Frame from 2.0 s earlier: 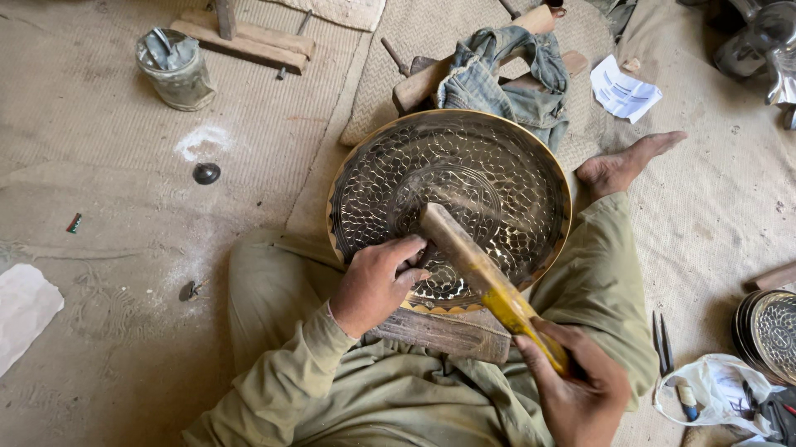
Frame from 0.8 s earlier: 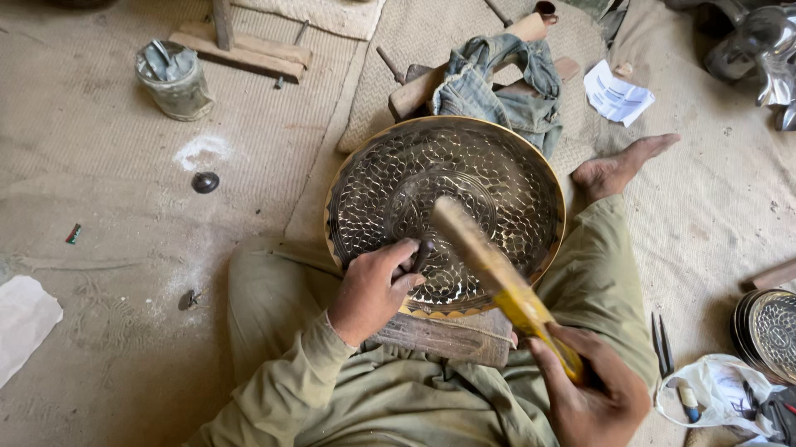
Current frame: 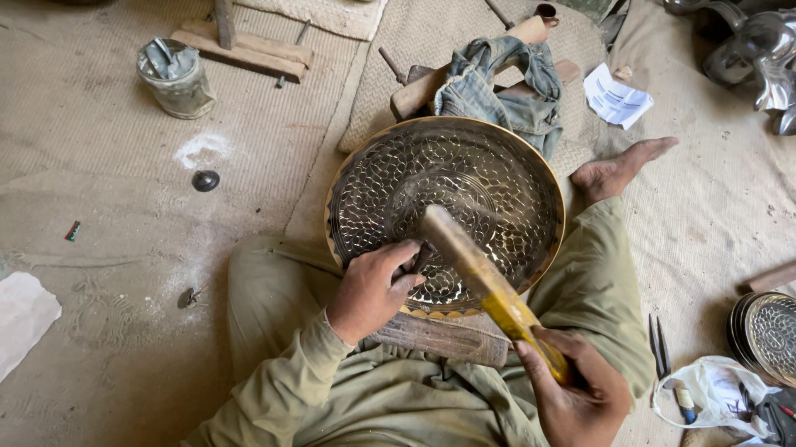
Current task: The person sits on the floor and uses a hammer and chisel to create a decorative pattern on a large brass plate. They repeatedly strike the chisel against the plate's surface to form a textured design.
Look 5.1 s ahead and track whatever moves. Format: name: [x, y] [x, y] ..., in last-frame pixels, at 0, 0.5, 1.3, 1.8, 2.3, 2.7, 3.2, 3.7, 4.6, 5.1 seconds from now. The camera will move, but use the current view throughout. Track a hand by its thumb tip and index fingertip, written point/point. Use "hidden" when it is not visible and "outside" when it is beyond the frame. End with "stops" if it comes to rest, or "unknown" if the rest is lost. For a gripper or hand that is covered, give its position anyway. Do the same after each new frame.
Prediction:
wooden mallet stick with yellow handle: [494, 289] [502, 280] [481, 271] [478, 280] [480, 278] [482, 279] [498, 258] [477, 282] [481, 284] [500, 269]
small metal chisel: [419, 257] [409, 260] [399, 252] [399, 254] stops
left hand: [420, 275]/[418, 242] [419, 281]/[412, 257] [412, 277]/[399, 252] [413, 276]/[400, 253] [413, 276]/[404, 252] [413, 277]/[403, 249] [412, 281]/[400, 260] [411, 279]/[404, 250] stops
right hand: [523, 350]/[537, 336] [530, 351]/[551, 319] [510, 327]/[524, 307] [516, 324]/[530, 304] [512, 327]/[526, 307] [516, 326]/[531, 308] [524, 323]/[538, 302] [519, 330]/[532, 312] [519, 328]/[532, 309] [530, 326]/[544, 308]

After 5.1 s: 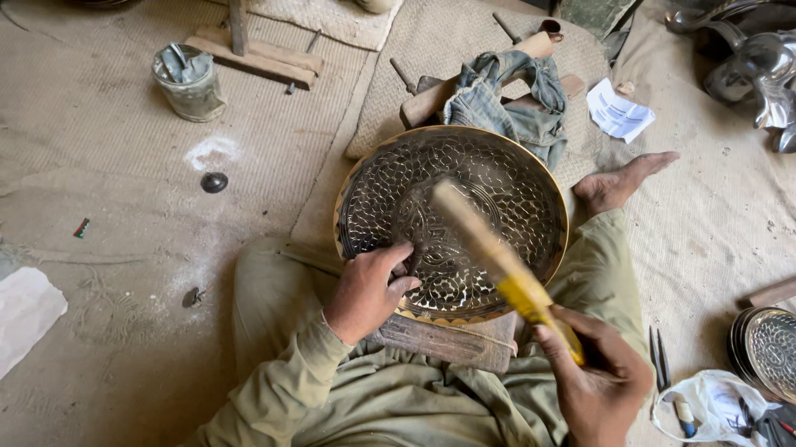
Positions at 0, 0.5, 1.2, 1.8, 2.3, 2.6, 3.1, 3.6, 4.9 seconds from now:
wooden mallet stick with yellow handle: [509, 271] [511, 263] [488, 290] [496, 286] [474, 282] [479, 273] [490, 258] [491, 263] [541, 255]
small metal chisel: [409, 258] [410, 258] [414, 258] [403, 254] [397, 252] [399, 250] [400, 249] [403, 248] [374, 248]
left hand: [418, 281]/[412, 245] [419, 283]/[414, 249] [418, 279]/[415, 248] [410, 278]/[403, 251] [409, 273]/[399, 247] [409, 273]/[400, 240] [413, 271]/[406, 239] [411, 271]/[404, 240] [391, 261]/[384, 245]
right hand: [538, 328]/[552, 311] [536, 329]/[550, 313] [524, 346]/[536, 330] [529, 350]/[546, 322] [508, 331]/[520, 309] [512, 323]/[527, 303] [524, 320]/[541, 302] [519, 323]/[533, 309] [528, 323]/[564, 298]

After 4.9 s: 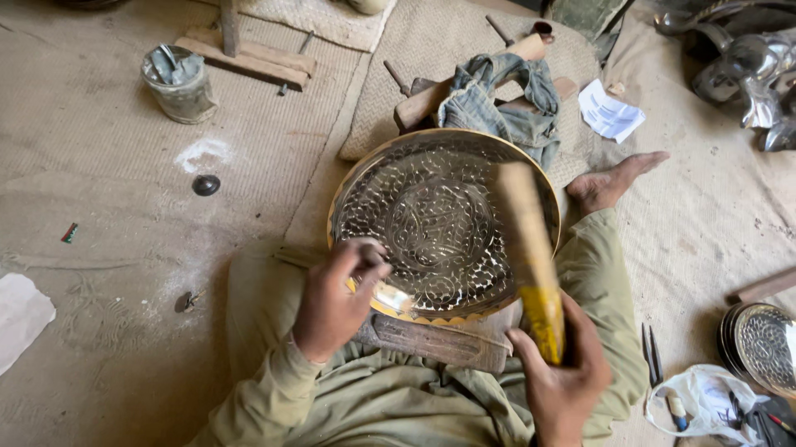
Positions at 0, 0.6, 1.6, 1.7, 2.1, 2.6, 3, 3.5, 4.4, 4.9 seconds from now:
wooden mallet stick with yellow handle: [534, 261] [606, 247] [522, 276] [489, 280] [504, 267] [498, 269] [505, 267] [492, 274] [498, 281] [496, 282]
small metal chisel: [371, 256] [342, 250] [450, 271] [446, 275] [450, 271] [450, 272] stops
left hand: [387, 268]/[380, 253] [355, 262]/[346, 248] [453, 290]/[450, 265] [455, 291]/[450, 270] [453, 291]/[450, 264] [453, 292]/[453, 262] [453, 291]/[453, 266] stops
right hand: [523, 328]/[557, 302] [536, 283]/[570, 282] [540, 334]/[549, 310] [544, 333]/[549, 312] [540, 331]/[545, 301] [540, 327]/[546, 308] [546, 334]/[545, 304] [541, 334]/[543, 313] [542, 336]/[542, 309] [539, 337]/[545, 319]

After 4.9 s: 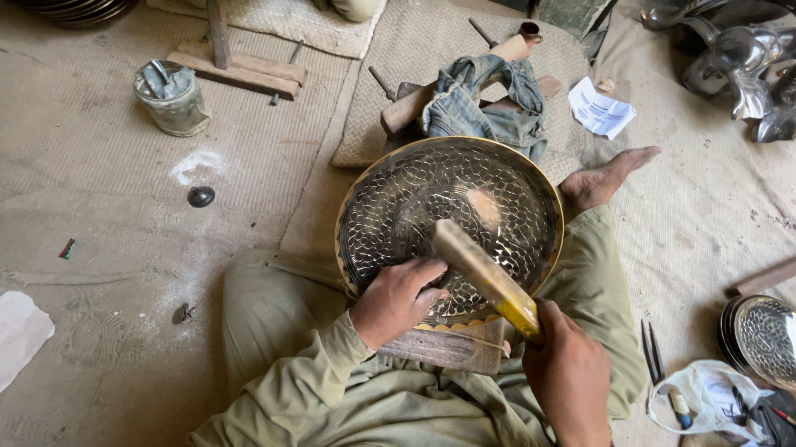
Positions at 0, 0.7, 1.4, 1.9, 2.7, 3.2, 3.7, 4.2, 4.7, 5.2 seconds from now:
wooden mallet stick with yellow handle: [490, 278] [504, 273] [505, 269] [485, 281] [497, 277] [509, 277] [491, 290] [529, 317] [518, 300] [496, 303]
small metal chisel: [443, 276] [449, 273] [448, 274] [443, 276] [446, 273] [448, 274] [446, 276] [428, 265] [450, 272] [447, 275]
left hand: [446, 294]/[445, 267] [446, 292]/[446, 268] [442, 292]/[447, 266] [445, 294]/[445, 269] [440, 292]/[443, 265] [437, 294]/[444, 267] [439, 296]/[446, 272] [438, 278]/[439, 259] [443, 296]/[450, 264] [443, 295]/[447, 269]
right hand: [535, 330]/[540, 313] [538, 329]/[540, 309] [538, 330]/[541, 307] [537, 331]/[539, 312] [537, 331]/[537, 312] [536, 333]/[540, 311] [523, 340]/[532, 325] [515, 351]/[531, 336] [521, 363]/[543, 327] [511, 358]/[537, 327]

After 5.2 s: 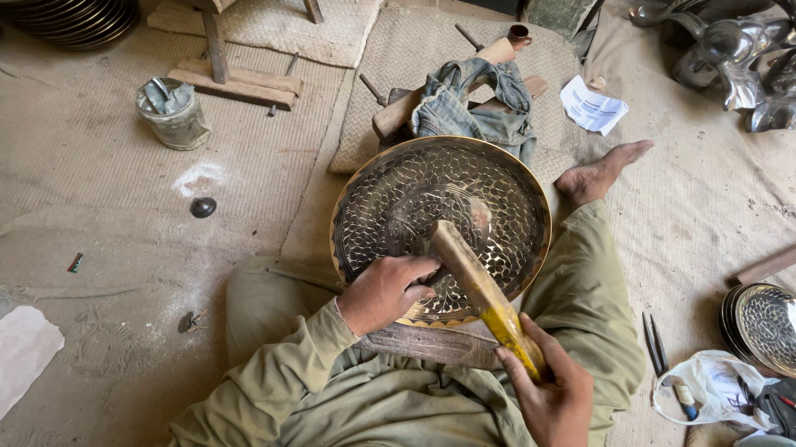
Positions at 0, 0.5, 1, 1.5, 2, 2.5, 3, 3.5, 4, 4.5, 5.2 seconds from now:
wooden mallet stick with yellow handle: [488, 299] [505, 290] [513, 285] [482, 292] [485, 291] [480, 293] [485, 290] [481, 294] [482, 299] [487, 295] [477, 286]

